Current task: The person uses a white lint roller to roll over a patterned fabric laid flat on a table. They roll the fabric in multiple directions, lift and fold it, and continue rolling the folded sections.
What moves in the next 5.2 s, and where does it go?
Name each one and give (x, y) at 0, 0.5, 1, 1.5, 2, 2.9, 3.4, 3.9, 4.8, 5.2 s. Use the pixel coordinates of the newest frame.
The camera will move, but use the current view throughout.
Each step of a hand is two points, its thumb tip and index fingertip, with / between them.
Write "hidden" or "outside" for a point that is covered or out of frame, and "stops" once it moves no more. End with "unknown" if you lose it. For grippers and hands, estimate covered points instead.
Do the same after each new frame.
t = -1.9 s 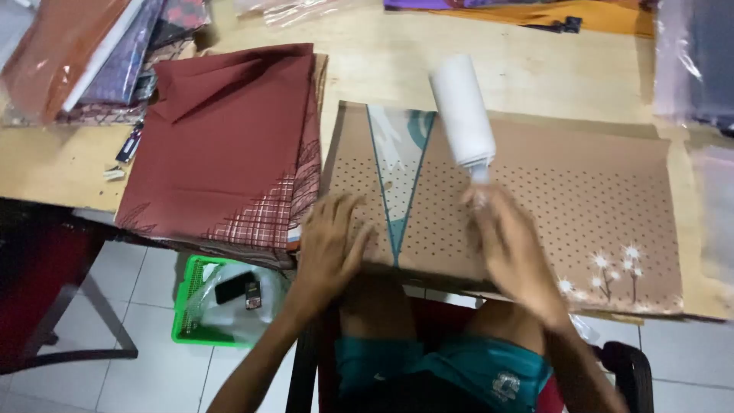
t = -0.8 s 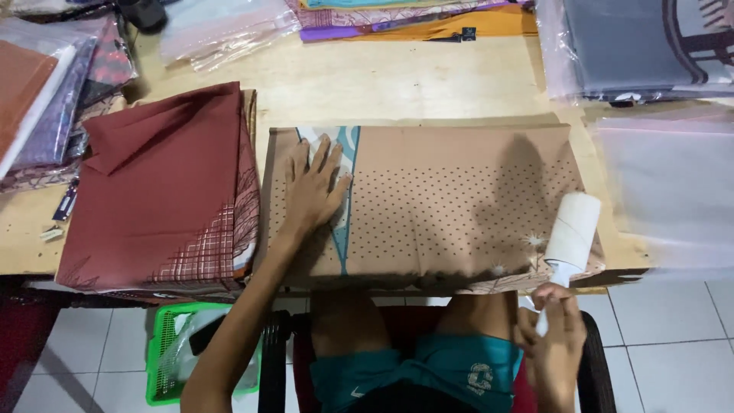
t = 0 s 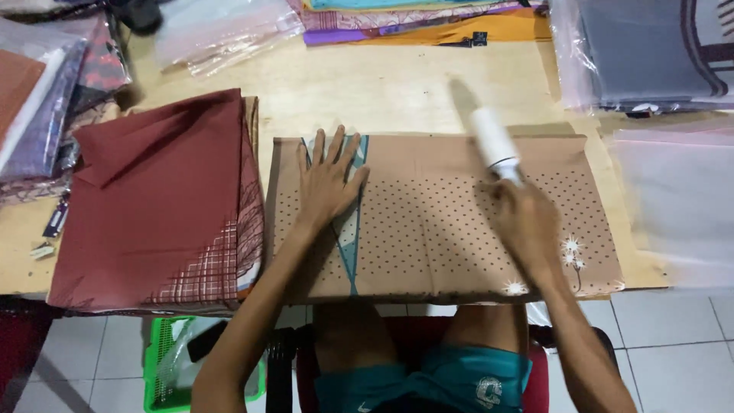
white lint roller: (497, 147) (566, 85) (566, 54) (530, 4) outside outside (471, 233) (580, 248) (695, 267) outside
tan dotted floral fabric: (439, 216) (448, 217) (440, 220) (431, 190) (430, 169) (425, 150) (425, 150) (425, 150) (420, 162) (423, 159)
left hand: (369, 167)/(358, 135) (330, 143)/(321, 136) (309, 125)/(304, 133) (314, 66)/(306, 80) (319, 24)/(314, 27) (399, 190)/(389, 147) (443, 269)/(433, 205) (442, 279)/(438, 211) (414, 268)/(420, 257) (370, 266)/(382, 247)
right hand: (500, 202)/(490, 196) (552, 147)/(555, 128) (565, 117)/(564, 111) (533, 58)/(537, 46) (531, 24)/(541, 17) (531, 51)/(543, 17) (479, 298)/(471, 288) (574, 314)/(570, 298) (605, 279)/(603, 281) (645, 278)/(633, 277)

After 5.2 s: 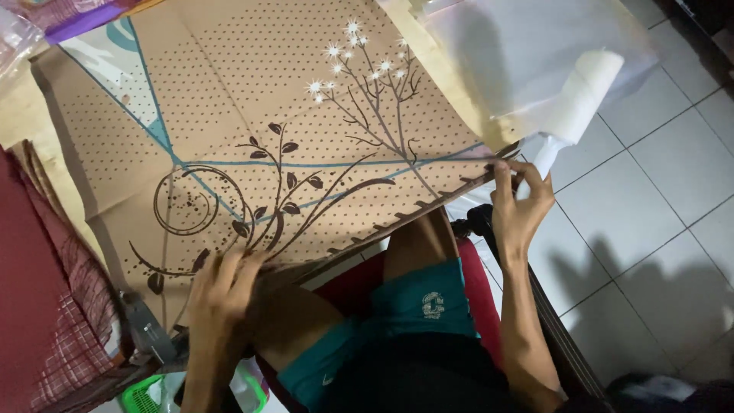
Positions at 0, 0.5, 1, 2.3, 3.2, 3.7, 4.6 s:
white lint roller: (577, 106) (556, 152) (551, 153) (555, 146) (550, 122) (558, 125) outside
tan dotted floral fabric: (258, 138) (256, 139) (269, 133) (271, 132) (265, 138) (254, 129) (304, 161)
left hand: (256, 274)/(257, 251) (239, 315)/(250, 300) (194, 337)/(144, 354) (186, 337)/(174, 335) (163, 335)/(165, 325) (132, 315)/(66, 302) (121, 46)/(100, 48)
right hand: (502, 163)/(496, 165) (474, 171)/(472, 178) (469, 172)/(472, 178) (480, 180)/(491, 188) (483, 172)/(503, 176) (489, 157)/(474, 175) outside

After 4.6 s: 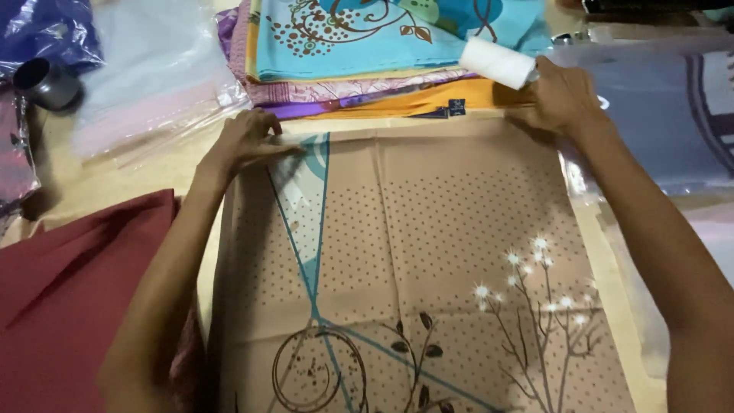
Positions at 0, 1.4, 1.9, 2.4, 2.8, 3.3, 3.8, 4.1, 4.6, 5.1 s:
white lint roller: (505, 65) (576, 93) (552, 396) outside outside outside outside outside outside outside
tan dotted floral fabric: (407, 298) (409, 293) (409, 325) stops
left hand: (300, 151)/(279, 139) (377, 233)/(351, 189) outside outside outside outside outside outside outside outside/(410, 326)
right hand: (504, 118)/(535, 70) (536, 131)/(520, 119) outside outside outside outside outside outside outside outside

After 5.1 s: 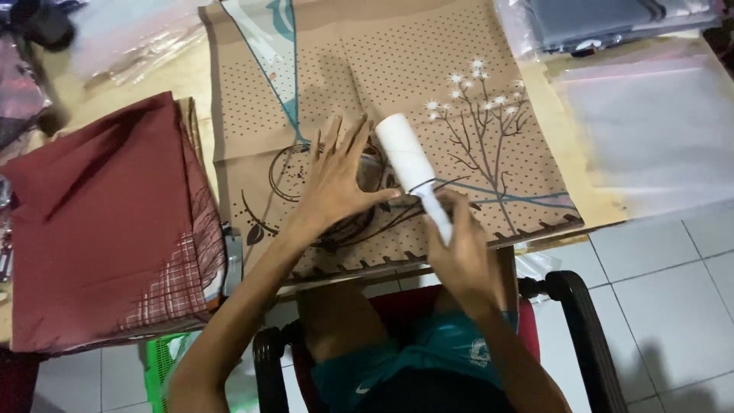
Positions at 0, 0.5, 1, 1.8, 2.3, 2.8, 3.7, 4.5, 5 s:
white lint roller: (408, 162) (500, 133) (501, 175) (574, 201) (588, 201) (546, 206) (569, 194) (420, 165) (588, 128)
left hand: (403, 200)/(373, 122) (392, 205)/(372, 127) (412, 238)/(383, 141) (414, 272)/(401, 181) (415, 273)/(402, 183) (414, 272)/(402, 182) (416, 272)/(401, 180) (397, 221)/(366, 167) (395, 223)/(365, 170)
right hand: (423, 227)/(433, 199) (501, 185)/(510, 167) (504, 241)/(523, 217) (562, 275)/(587, 262) (587, 258)/(603, 242) (553, 268)/(566, 251) (568, 249)/(583, 234) (432, 219)/(435, 202) (572, 178)/(578, 168)

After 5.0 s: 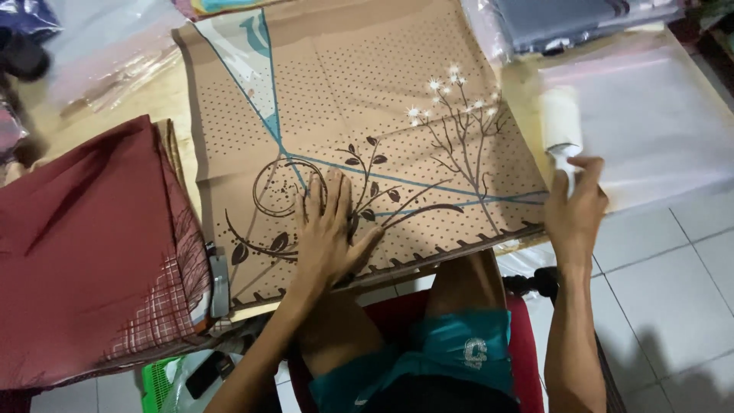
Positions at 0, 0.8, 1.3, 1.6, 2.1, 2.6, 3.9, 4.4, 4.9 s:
white lint roller: (562, 126) (481, 127) (468, 147) (416, 152) (552, 101) (282, 221) (270, 169) (263, 225) (295, 209)
left hand: (382, 231)/(348, 180) (382, 182)/(359, 127) (382, 185)/(367, 115) (384, 186)/(368, 113) (379, 174)/(360, 106) (330, 308)/(298, 260) (314, 324)/(276, 281) (222, 152)/(219, 134) (258, 170)/(259, 153)
right hand: (551, 176)/(556, 165) (488, 186)/(496, 169) (475, 203)/(479, 186) (436, 204)/(436, 186) (550, 165)/(556, 149) (340, 237)/(323, 218) (316, 202)/(305, 185) (279, 283)/(268, 277) (313, 271)/(302, 265)

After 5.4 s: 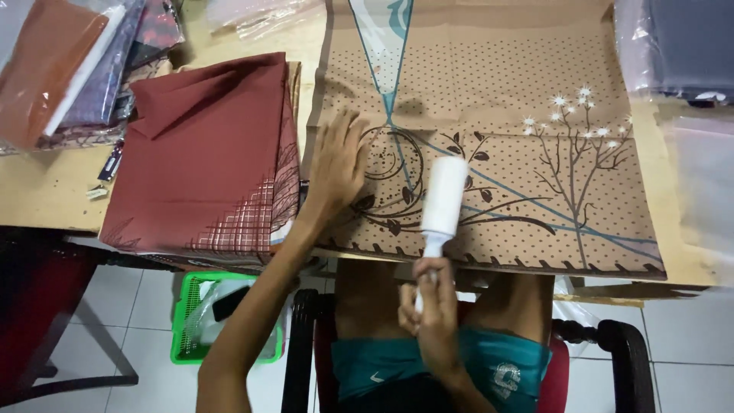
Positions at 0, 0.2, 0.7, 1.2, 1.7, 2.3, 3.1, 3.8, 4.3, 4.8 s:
white lint roller: (443, 206) (370, 231) (477, 238) (459, 210) (668, 177) outside outside (378, 166) (461, 158) (631, 189)
left hand: (368, 143)/(369, 124) (338, 200)/(339, 152) (341, 189)/(339, 155) (371, 170)/(358, 132) (394, 151)/(382, 101) (437, 188)/(432, 125) (480, 275)/(503, 213) (363, 165)/(352, 127) (367, 165)/(350, 126) (364, 163)/(347, 122)
right hand: (422, 273)/(415, 277) (363, 302)/(354, 303) (457, 299)/(458, 296) (457, 307)/(439, 309) (604, 232)/(620, 214) (661, 253)/(673, 245) (695, 267)/(686, 248) (386, 229)/(378, 218) (453, 215)/(447, 208) (603, 234)/(596, 221)

